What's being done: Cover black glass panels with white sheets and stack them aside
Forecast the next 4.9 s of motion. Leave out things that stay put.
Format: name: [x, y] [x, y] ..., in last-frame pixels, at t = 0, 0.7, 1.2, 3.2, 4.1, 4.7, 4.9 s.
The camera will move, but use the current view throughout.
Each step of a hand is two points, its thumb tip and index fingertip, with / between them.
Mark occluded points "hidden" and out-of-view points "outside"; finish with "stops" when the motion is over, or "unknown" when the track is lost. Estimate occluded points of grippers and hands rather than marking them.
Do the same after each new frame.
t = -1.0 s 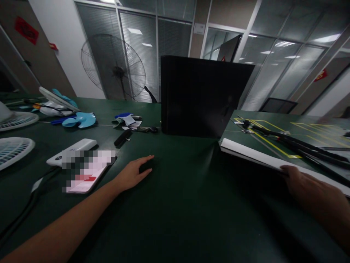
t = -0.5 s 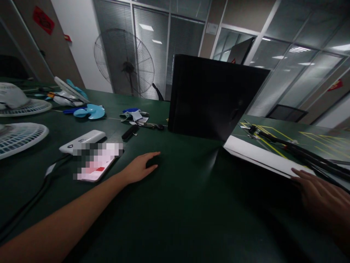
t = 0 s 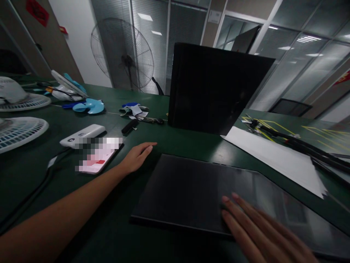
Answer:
translucent white sheet: [276, 159] [276, 159] hidden [182, 161] hidden hidden hidden
translucent white sheet: hidden hidden hidden [270, 176] [192, 158] stops
translucent white sheet: hidden hidden hidden [274, 156] [274, 156] [264, 167] [260, 171]
left hand: [152, 147]/[156, 144] [157, 164]/[151, 148] [151, 151]/[152, 148] [150, 152]/[151, 145] stops

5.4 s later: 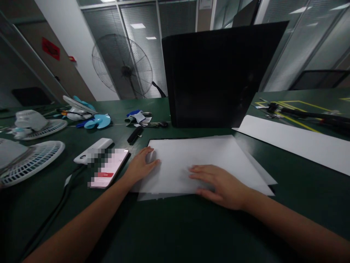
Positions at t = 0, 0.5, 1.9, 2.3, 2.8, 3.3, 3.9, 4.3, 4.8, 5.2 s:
black glass panel: hidden hidden hidden hidden hidden hidden [208, 176] [209, 174] [268, 179] [290, 167]
opaque white sheet: [298, 142] [298, 142] [200, 161] [196, 164] [196, 164] [196, 163] [201, 153] [202, 153] [254, 161] [274, 143]
left hand: [158, 159]/[154, 150] [155, 157]/[156, 152] [158, 157]/[156, 152] [154, 159]/[155, 150] [151, 159]/[156, 151] [152, 159]/[156, 151] [152, 159]/[156, 149] [154, 161]/[161, 150] [160, 160]/[160, 146] [162, 161]/[161, 148]
right hand: [200, 189]/[192, 175] [262, 144]/[269, 140] [200, 188]/[192, 184] [192, 204]/[180, 185] [193, 199]/[184, 179] [194, 193]/[191, 187] [221, 185]/[210, 179] [218, 176]/[212, 173] [282, 183]/[271, 174] unknown

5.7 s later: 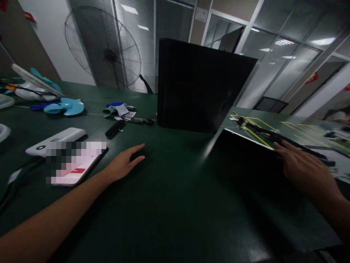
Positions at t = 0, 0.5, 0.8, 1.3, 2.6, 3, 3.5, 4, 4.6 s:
black glass panel: [262, 159] [210, 191] [192, 181] [183, 172] stops
translucent white sheet: [222, 185] [222, 185] [222, 185] [222, 185] [222, 185] [278, 159] [280, 158] [224, 172] [183, 173]
opaque white sheet: [252, 139] [268, 156] [268, 156] [282, 166] [180, 177] [182, 179] [183, 178] [161, 173] hidden
left hand: [143, 156]/[144, 145] [139, 150]/[145, 147] [149, 171]/[153, 155] [144, 165]/[142, 161] [146, 160]/[148, 153] [147, 159]/[147, 152] [145, 163]/[148, 151] [143, 162]/[143, 150] [143, 159]/[141, 147]
right hand: [285, 163]/[276, 150] [192, 224]/[184, 204] [226, 146]/[224, 138] [246, 150]/[251, 152] [242, 151]/[246, 151] [250, 149]/[252, 146] [257, 146]/[255, 143] [209, 187]/[190, 171] [172, 210]/[160, 194]

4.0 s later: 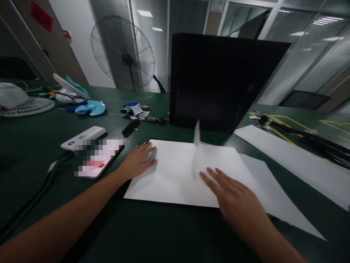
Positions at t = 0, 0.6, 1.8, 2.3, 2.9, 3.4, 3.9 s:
translucent white sheet: [295, 161] [295, 161] [295, 161] [295, 161] [314, 171] [283, 178] [199, 172]
translucent white sheet: [246, 179] [196, 176] [196, 174] [197, 174] [194, 175] [194, 175] hidden
right hand: [226, 193]/[203, 174] [184, 214]/[172, 195] [236, 155]/[234, 146] [244, 152]/[244, 147] [278, 154]/[278, 157] [229, 161]/[232, 163] [192, 207]/[195, 202]

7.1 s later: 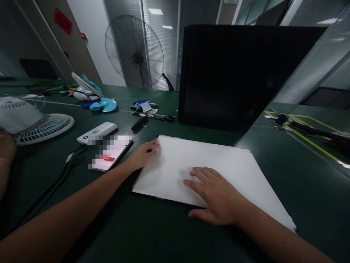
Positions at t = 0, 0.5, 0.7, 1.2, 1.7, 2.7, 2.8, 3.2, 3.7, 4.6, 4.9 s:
black glass panel: hidden hidden hidden [209, 185] [214, 179] [300, 192] [308, 193] [325, 179] [269, 211] [203, 166] [206, 165]
translucent white sheet: [208, 172] [207, 172] [205, 171] [205, 162] [210, 156] [296, 165] [303, 166] [346, 168] [340, 174] [340, 174] [331, 170]
left hand: [156, 151]/[162, 145] [157, 155]/[163, 145] [158, 153]/[162, 145] [150, 149]/[161, 143] [157, 152]/[164, 143] [164, 158]/[163, 140] [164, 158]/[163, 141] [164, 157]/[163, 141] [163, 148]/[164, 142] [166, 162]/[165, 147] [166, 164]/[166, 146]
right hand: [190, 217]/[184, 182] [190, 208]/[184, 187] [190, 207]/[185, 202] [213, 205]/[199, 193] [211, 185]/[207, 180] unknown

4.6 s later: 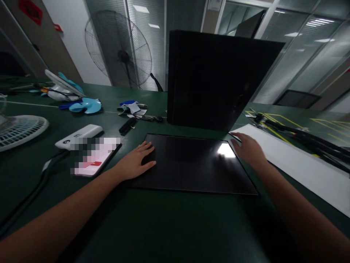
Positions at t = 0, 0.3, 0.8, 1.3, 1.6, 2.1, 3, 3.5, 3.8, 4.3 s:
translucent white sheet: [295, 162] [293, 159] [307, 169] [195, 165] [194, 162] [197, 161] [195, 161] [195, 161] [195, 161] hidden
translucent white sheet: hidden hidden [292, 159] [292, 159] [292, 159] [292, 159] [292, 159] [300, 164] [228, 159] [193, 158]
left hand: [156, 162]/[155, 148] [157, 165]/[156, 147] [159, 162]/[157, 148] [149, 147]/[154, 142] [138, 138]/[147, 136] [143, 146]/[150, 139] [151, 159]/[155, 149] [152, 159]/[155, 150] [149, 148]/[153, 146] [149, 154]/[151, 142]
right hand: [231, 142]/[231, 136] [256, 148]/[262, 153] [262, 145]/[267, 147] [181, 195]/[178, 178] [183, 189]/[175, 173] [184, 191]/[177, 170] [252, 150]/[259, 147] [255, 148]/[259, 151] [204, 167]/[203, 163] [186, 188]/[181, 176]

